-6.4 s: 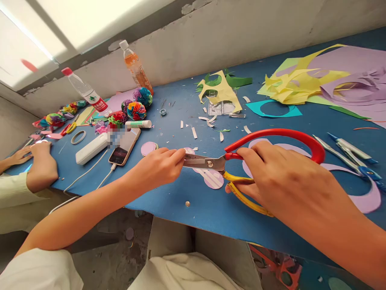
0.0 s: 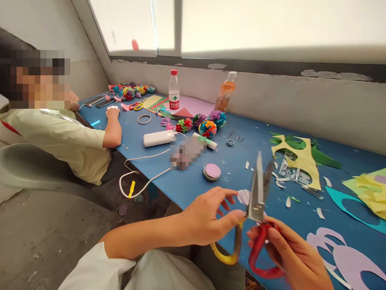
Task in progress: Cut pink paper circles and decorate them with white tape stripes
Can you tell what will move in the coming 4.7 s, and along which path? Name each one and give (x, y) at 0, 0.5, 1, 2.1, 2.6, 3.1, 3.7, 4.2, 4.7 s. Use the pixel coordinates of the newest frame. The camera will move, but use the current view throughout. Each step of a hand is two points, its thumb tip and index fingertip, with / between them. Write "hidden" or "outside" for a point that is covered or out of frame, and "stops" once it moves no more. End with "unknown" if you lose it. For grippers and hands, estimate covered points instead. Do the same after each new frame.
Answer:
scissors with red and yellow handles: (255, 216) (290, 214) hidden (301, 215) (289, 215) (282, 214) (294, 217) (271, 222) (266, 230)
red, green and pink paper flower: (184, 125) (188, 124) (186, 124) (235, 158) stops
left hand: (239, 207)/(237, 200) (191, 127)/(185, 118) (188, 127)/(184, 121) (232, 164)/(233, 154) (268, 214)/(276, 216) outside (287, 231)/(273, 232) (260, 229)/(247, 231) (246, 196)/(243, 198)
right hand: (266, 226)/(253, 218) (297, 222)/(290, 217) unknown

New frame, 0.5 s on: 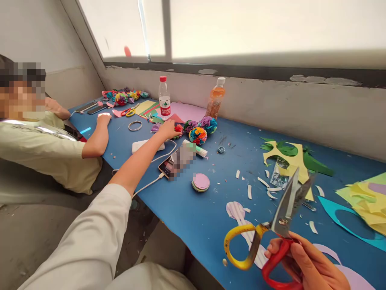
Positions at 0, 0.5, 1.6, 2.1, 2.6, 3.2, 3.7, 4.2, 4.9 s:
scissors with red and yellow handles: (277, 229) hidden (288, 232) (276, 230) (268, 230) (280, 234) (257, 240) (251, 248) (249, 252)
red, green and pink paper flower: (179, 129) (176, 129) (224, 164) stops
left hand: (181, 133)/(175, 123) (178, 132)/(175, 126) (221, 171)/(223, 160) (240, 246)/(253, 243) outside (272, 252)/(259, 250) (244, 248)/(232, 248) (226, 214)/(225, 214) (261, 212)/(254, 217)

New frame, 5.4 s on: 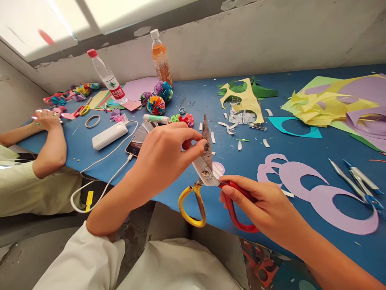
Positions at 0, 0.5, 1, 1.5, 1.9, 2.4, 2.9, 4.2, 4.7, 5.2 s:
left hand: (201, 139)/(201, 145) (198, 138)/(200, 145) (198, 135)/(198, 146) (202, 135)/(201, 147) (204, 134)/(203, 146) (203, 134)/(203, 146) (201, 134)/(200, 146) (193, 142)/(198, 150) (192, 135)/(192, 145) (193, 138)/(193, 148)

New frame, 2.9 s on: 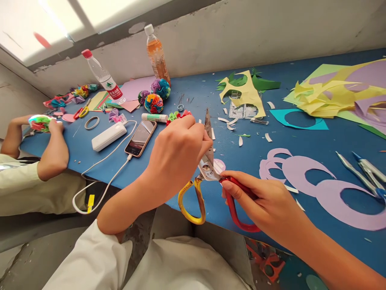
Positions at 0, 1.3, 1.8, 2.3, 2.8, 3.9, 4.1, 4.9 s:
left hand: (198, 131)/(197, 144) (191, 140)/(196, 148) (189, 133)/(190, 143) (190, 136)/(191, 145) (194, 140)/(193, 150) (191, 137)/(191, 140) (195, 142)/(196, 146) (188, 127)/(187, 138)
right hand: (224, 180)/(214, 179) (221, 178)/(215, 182) (221, 177)/(216, 182) (221, 179)/(214, 184) (221, 179)/(214, 183) (222, 180)/(214, 186) stops

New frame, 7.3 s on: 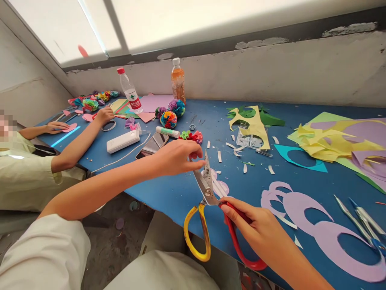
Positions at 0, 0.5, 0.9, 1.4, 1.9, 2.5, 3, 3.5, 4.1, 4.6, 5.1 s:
left hand: (201, 160)/(198, 159) (168, 112)/(166, 120) (186, 127)/(190, 126) (205, 164)/(207, 159) (205, 155)/(206, 156) (203, 166)/(200, 165) (203, 163)/(202, 170) (204, 164)/(202, 170) (204, 163)/(203, 170) (202, 163)/(197, 172) (200, 160)/(196, 168)

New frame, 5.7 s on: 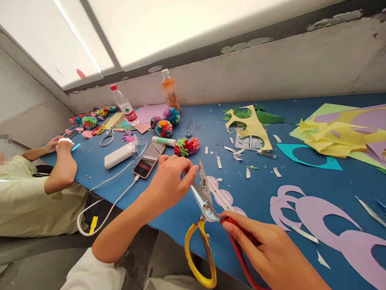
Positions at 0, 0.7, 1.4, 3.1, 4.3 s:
scissors with red and yellow handles: (209, 215) (209, 213) (208, 213) hidden (198, 225)
left hand: (197, 166)/(191, 178) (179, 157)/(174, 165) (186, 156)/(186, 160) (188, 167)/(187, 173) (159, 192)/(161, 191)

